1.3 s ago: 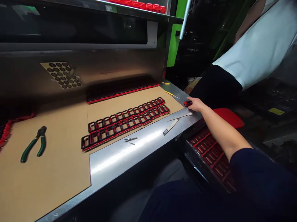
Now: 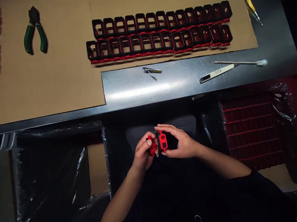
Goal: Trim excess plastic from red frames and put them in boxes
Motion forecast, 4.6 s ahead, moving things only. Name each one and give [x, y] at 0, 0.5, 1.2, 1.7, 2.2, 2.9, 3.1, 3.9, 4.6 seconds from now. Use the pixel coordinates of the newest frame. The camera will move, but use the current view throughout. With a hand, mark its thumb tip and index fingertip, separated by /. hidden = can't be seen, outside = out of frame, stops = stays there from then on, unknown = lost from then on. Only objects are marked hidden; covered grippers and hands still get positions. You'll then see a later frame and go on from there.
red and black plastic frame: [166, 142] [163, 142] [159, 140] [159, 142] [157, 139] [157, 142] [158, 144] [160, 144] [162, 141]
red and black plastic frame: [153, 147] [151, 151] [150, 148] [149, 151] [144, 147] [150, 151] [151, 153] [150, 156] [145, 155]
left hand: [152, 140]/[155, 138] [162, 152]/[161, 141] [161, 148]/[159, 142] [156, 148]/[158, 136] [149, 143]/[149, 133] [163, 153]/[150, 132] [162, 153]/[152, 133] [156, 150]/[148, 136] [154, 149]/[150, 136]
right hand: [165, 151]/[156, 129] [163, 150]/[155, 130] [167, 140]/[160, 134] [164, 140]/[162, 144] [162, 151]/[161, 150] [162, 150]/[160, 152] [166, 143]/[160, 142] [169, 142]/[166, 142] [173, 139]/[169, 140]

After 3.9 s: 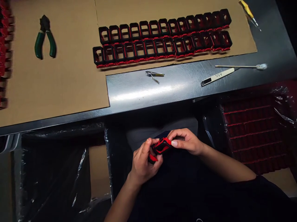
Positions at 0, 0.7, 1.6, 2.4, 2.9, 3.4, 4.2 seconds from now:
red and black plastic frame: [162, 146] [164, 143] [169, 151] [157, 150] [155, 148] [154, 149] [157, 146]
red and black plastic frame: [152, 158] [148, 157] [159, 158] [151, 158] [148, 157] [148, 157] [149, 153]
left hand: [158, 152]/[151, 138] [156, 151]/[153, 138] [172, 161]/[166, 136] [164, 162]/[148, 138] [162, 158]/[148, 138] [161, 159]/[142, 138] [162, 154]/[149, 137]
right hand: [171, 143]/[168, 144] [175, 141]/[171, 141] [164, 136]/[169, 143] [160, 156]/[158, 151] [162, 150]/[160, 146] [157, 157]/[153, 145] [159, 153]/[156, 145]

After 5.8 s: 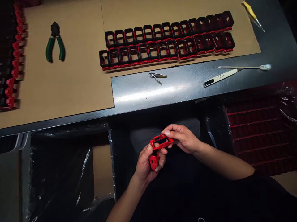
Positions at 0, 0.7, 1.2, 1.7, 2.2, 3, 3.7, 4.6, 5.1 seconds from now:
red and black plastic frame: [161, 142] [159, 149] [158, 147] [160, 146] [161, 146] [160, 144] [115, 133] [20, 68] [29, 1]
red and black plastic frame: [154, 162] [155, 167] [152, 166] [152, 164] [151, 163] [151, 161] [89, 154] hidden hidden
left hand: [150, 144]/[160, 147] [152, 157]/[159, 154] [150, 155]/[158, 153] [149, 153]/[159, 150] [148, 149]/[157, 148] [149, 148]/[158, 146] [102, 147]/[106, 145] [14, 67]/outside outside
right hand: [164, 133]/[163, 135] [168, 151]/[162, 132] [167, 152]/[160, 134] [166, 152]/[160, 134] [165, 152]/[161, 137] [165, 149]/[160, 134] [164, 145]/[159, 134] [162, 134]/[159, 132] unknown

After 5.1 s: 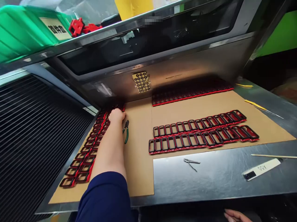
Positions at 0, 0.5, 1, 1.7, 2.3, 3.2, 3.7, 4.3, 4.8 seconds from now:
red and black plastic frame: hidden [115, 131] outside outside outside outside outside outside outside
left hand: [125, 112]/[121, 111] [115, 115]/[119, 123] outside outside outside outside outside outside outside

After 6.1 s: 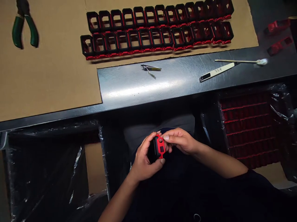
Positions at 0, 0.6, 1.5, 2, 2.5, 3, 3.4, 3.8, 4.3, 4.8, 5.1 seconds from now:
red and black plastic frame: [159, 146] [156, 147] [147, 144] [155, 147] [149, 145] [149, 143] [150, 141] [154, 136] stops
left hand: [164, 157]/[156, 133] [163, 158]/[156, 133] [135, 143]/[157, 138] [146, 145]/[165, 150] [159, 150]/[143, 132] [159, 145]/[143, 133] [159, 145]/[142, 133] [151, 144]/[146, 127] [150, 144]/[145, 126] [151, 145]/[146, 127] [160, 147]/[140, 127]
right hand: [163, 137]/[162, 146] [161, 138]/[160, 146] [163, 138]/[160, 138] [160, 142]/[156, 142] [158, 157]/[150, 142] [157, 148]/[153, 138] [157, 145]/[155, 144] [158, 147]/[156, 135] [155, 150]/[152, 146] [156, 150]/[154, 141] [158, 145]/[157, 136]

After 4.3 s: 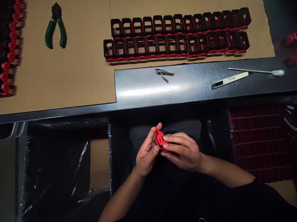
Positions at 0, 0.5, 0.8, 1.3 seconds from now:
left hand: [158, 146]/[155, 128] [159, 147]/[155, 128] [168, 150]/[150, 128] [168, 148]/[155, 125]
right hand: [164, 153]/[162, 148] [164, 152]/[164, 144] [167, 148]/[165, 138] [164, 156]/[165, 153]

